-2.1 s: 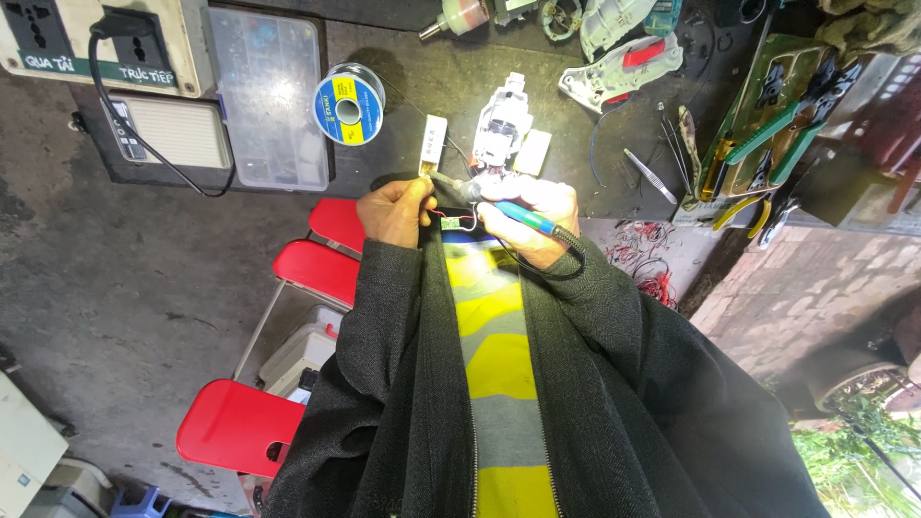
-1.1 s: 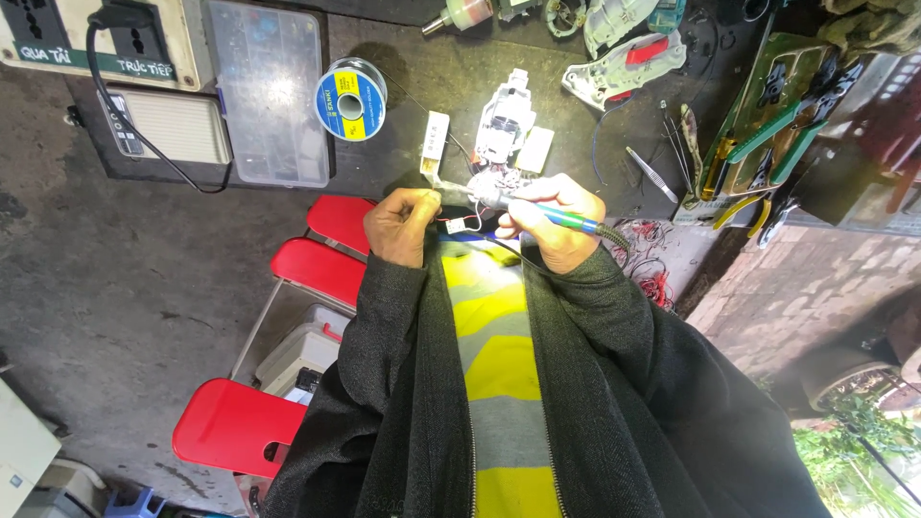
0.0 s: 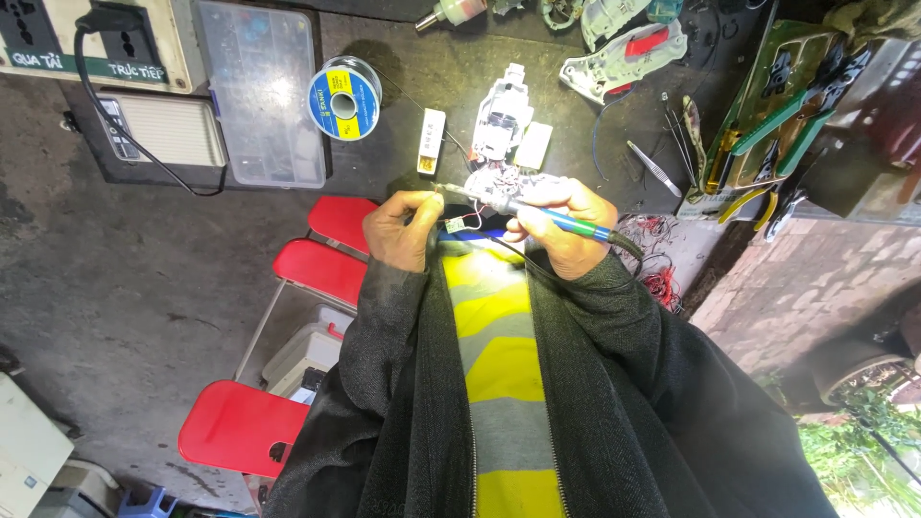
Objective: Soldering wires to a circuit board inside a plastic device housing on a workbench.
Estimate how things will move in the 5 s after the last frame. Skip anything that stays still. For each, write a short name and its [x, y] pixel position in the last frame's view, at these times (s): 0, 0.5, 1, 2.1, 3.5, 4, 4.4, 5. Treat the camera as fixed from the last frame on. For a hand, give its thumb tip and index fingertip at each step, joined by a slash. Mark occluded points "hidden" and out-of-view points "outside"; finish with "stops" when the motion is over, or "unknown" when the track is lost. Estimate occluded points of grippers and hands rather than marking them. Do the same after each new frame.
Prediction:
blue-handled soldering iron: [553, 219] [557, 220] [563, 221] [573, 224] [600, 229] stops
small green circuit board with wire leads: [455, 224] [458, 227] [459, 229] [472, 234] stops
left hand: [448, 202]/[438, 195] [446, 203]/[447, 206] [448, 204]/[449, 205] [454, 211]/[454, 212] [462, 217]/[460, 216] [471, 219]/[469, 217] [468, 220]/[466, 218] [466, 217]/[461, 213]
right hand: [516, 213]/[524, 200] [524, 222]/[533, 206] [527, 223]/[535, 207] [539, 230]/[545, 211] [571, 224]/[573, 212] [567, 222]/[568, 216] stops

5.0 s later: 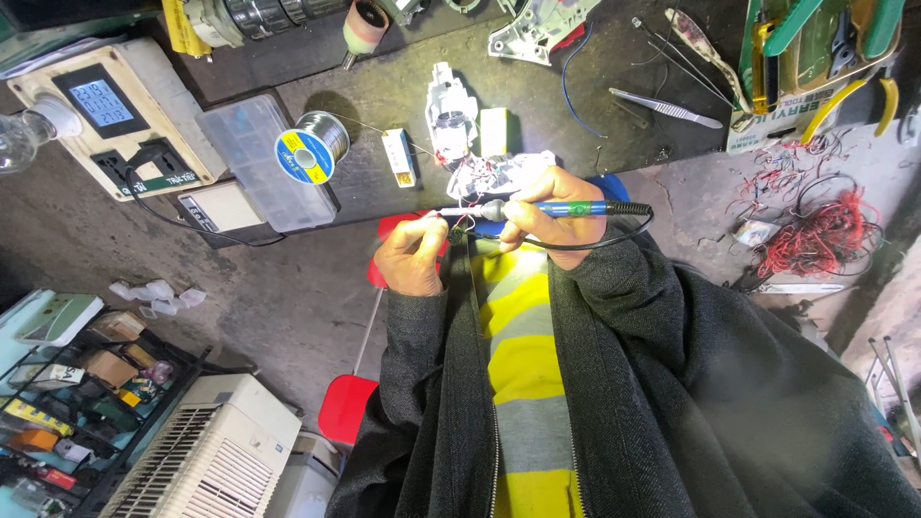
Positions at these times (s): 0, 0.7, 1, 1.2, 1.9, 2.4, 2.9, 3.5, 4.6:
blue-handled soldering iron: [548, 210] [552, 206] [550, 209] [550, 209] [550, 208] [549, 208] [559, 215] [542, 239] [544, 240]
right hand: [507, 209]/[512, 204] [514, 209]/[521, 199] [512, 212]/[515, 203] [511, 214]/[515, 204] [513, 213]/[515, 202] [511, 213]/[514, 202] [519, 210]/[523, 208] [500, 237]/[512, 224] [501, 232]/[508, 228]

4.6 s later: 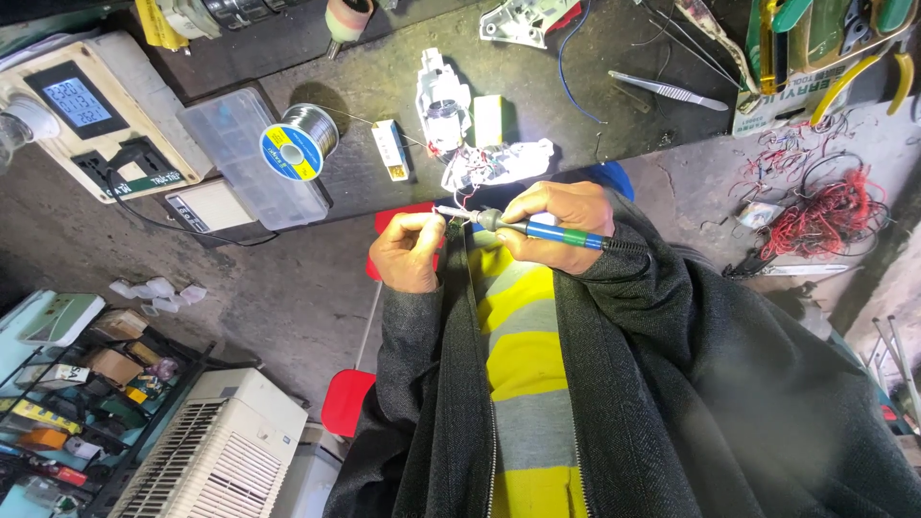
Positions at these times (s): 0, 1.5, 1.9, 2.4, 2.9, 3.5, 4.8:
blue-handled soldering iron: [541, 230] [577, 202] [581, 210] [577, 213] [565, 211] [588, 229] [545, 273]
small white rosin flux box: [391, 150] [391, 150] [391, 150] [391, 150] [388, 143] [387, 87] [387, 87]
left hand: [441, 219]/[433, 217] [430, 201]/[428, 196] [435, 182]/[437, 162] [384, 183]/[365, 158] [401, 153]/[375, 116] [389, 191]/[383, 180] [389, 226]/[389, 212]
right hand: [497, 223]/[503, 219] [553, 188]/[536, 179] [558, 196]/[540, 196] [549, 208]/[542, 184] [531, 221]/[544, 198] [553, 230]/[570, 219] [526, 278]/[537, 265]

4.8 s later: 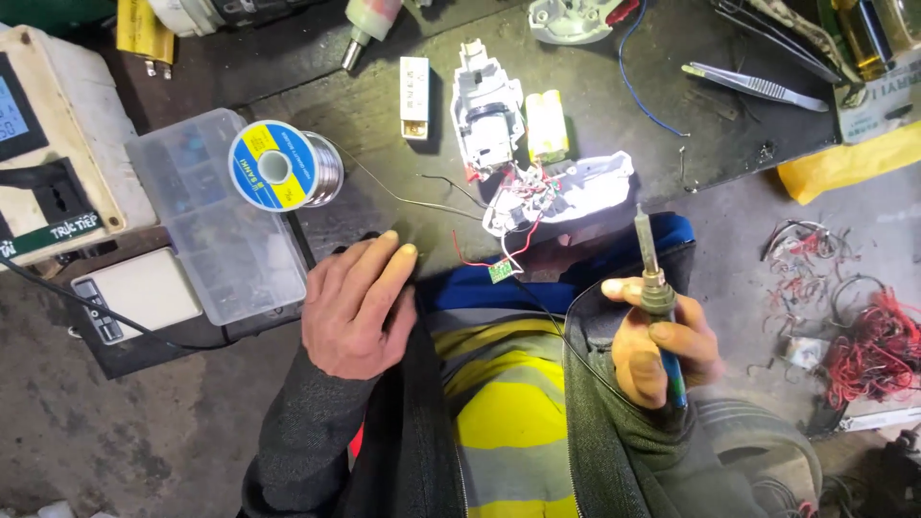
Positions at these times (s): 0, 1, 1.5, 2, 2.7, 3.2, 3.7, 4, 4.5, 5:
blue-handled soldering iron: [668, 345] [659, 332] [630, 289] [613, 287] [605, 286] stops
strand of solder wire: [399, 199] [383, 237] [442, 242] [448, 241] [446, 242] [442, 240] [439, 244] stops
left hand: [413, 282]/[416, 249] [413, 282]/[424, 278] [418, 235]/[420, 235] [425, 234]/[427, 233] stops
right hand: [636, 361]/[651, 333] [649, 325]/[626, 304] [592, 275]/[589, 265] [569, 274]/[571, 262] stops

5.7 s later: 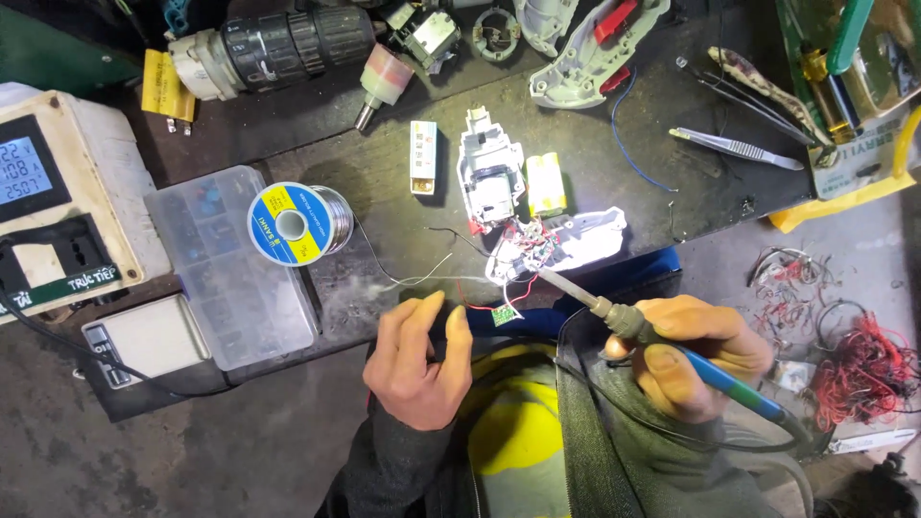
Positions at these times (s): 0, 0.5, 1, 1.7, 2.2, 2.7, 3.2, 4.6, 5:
blue-handled soldering iron: [686, 358] [778, 225] [740, 139] [615, 141] [593, 156] [592, 158] [587, 158] [588, 165] [590, 166]
small green circuit board with wire leads: [502, 314] [499, 314] [495, 298] stops
left hand: [455, 313]/[441, 303] [469, 277]/[472, 272] [471, 257]/[477, 261] [478, 253]/[483, 253] [480, 254]/[484, 255] [480, 253]/[484, 255] [477, 249]/[485, 251] stops
right hand: [661, 346]/[667, 328] [718, 265]/[712, 225] [656, 191]/[655, 160] [559, 168]/[561, 144] [550, 179]/[548, 158] [549, 180]/[547, 160] [545, 183]/[544, 160] [545, 189]/[544, 167] [547, 190]/[546, 165]

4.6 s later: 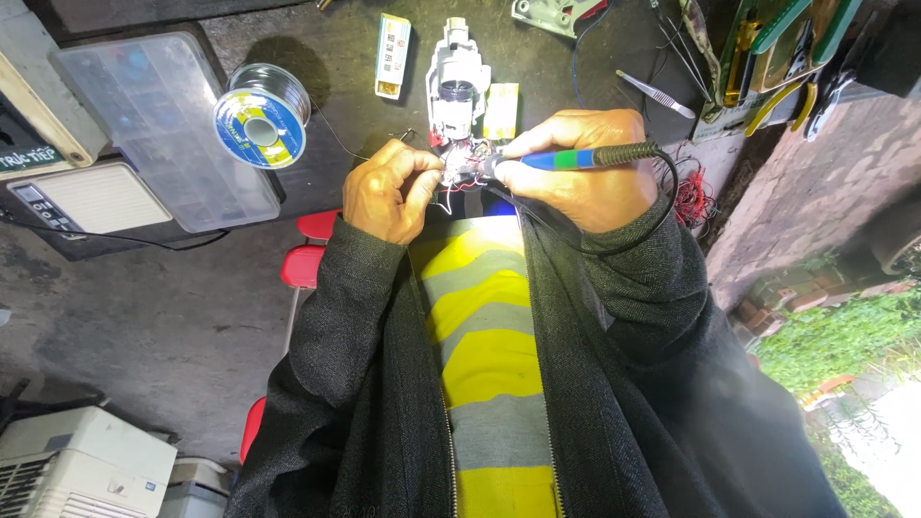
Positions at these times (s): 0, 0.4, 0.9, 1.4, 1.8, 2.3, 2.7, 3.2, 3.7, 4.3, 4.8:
blue-handled soldering iron: [541, 161] [542, 161] [548, 167] [551, 284] [524, 287] [515, 281] [518, 280] [514, 280] [514, 281] [513, 280] [591, 243]
right hand: [504, 169]/[507, 150] [505, 169]/[510, 148] [511, 167]/[516, 150] [514, 266]/[517, 254] [496, 251]/[501, 256] [492, 242]/[494, 250] [507, 228]/[494, 248] [494, 237]/[491, 252] [497, 236]/[493, 254] [498, 236]/[491, 254] [549, 225]/[557, 213]

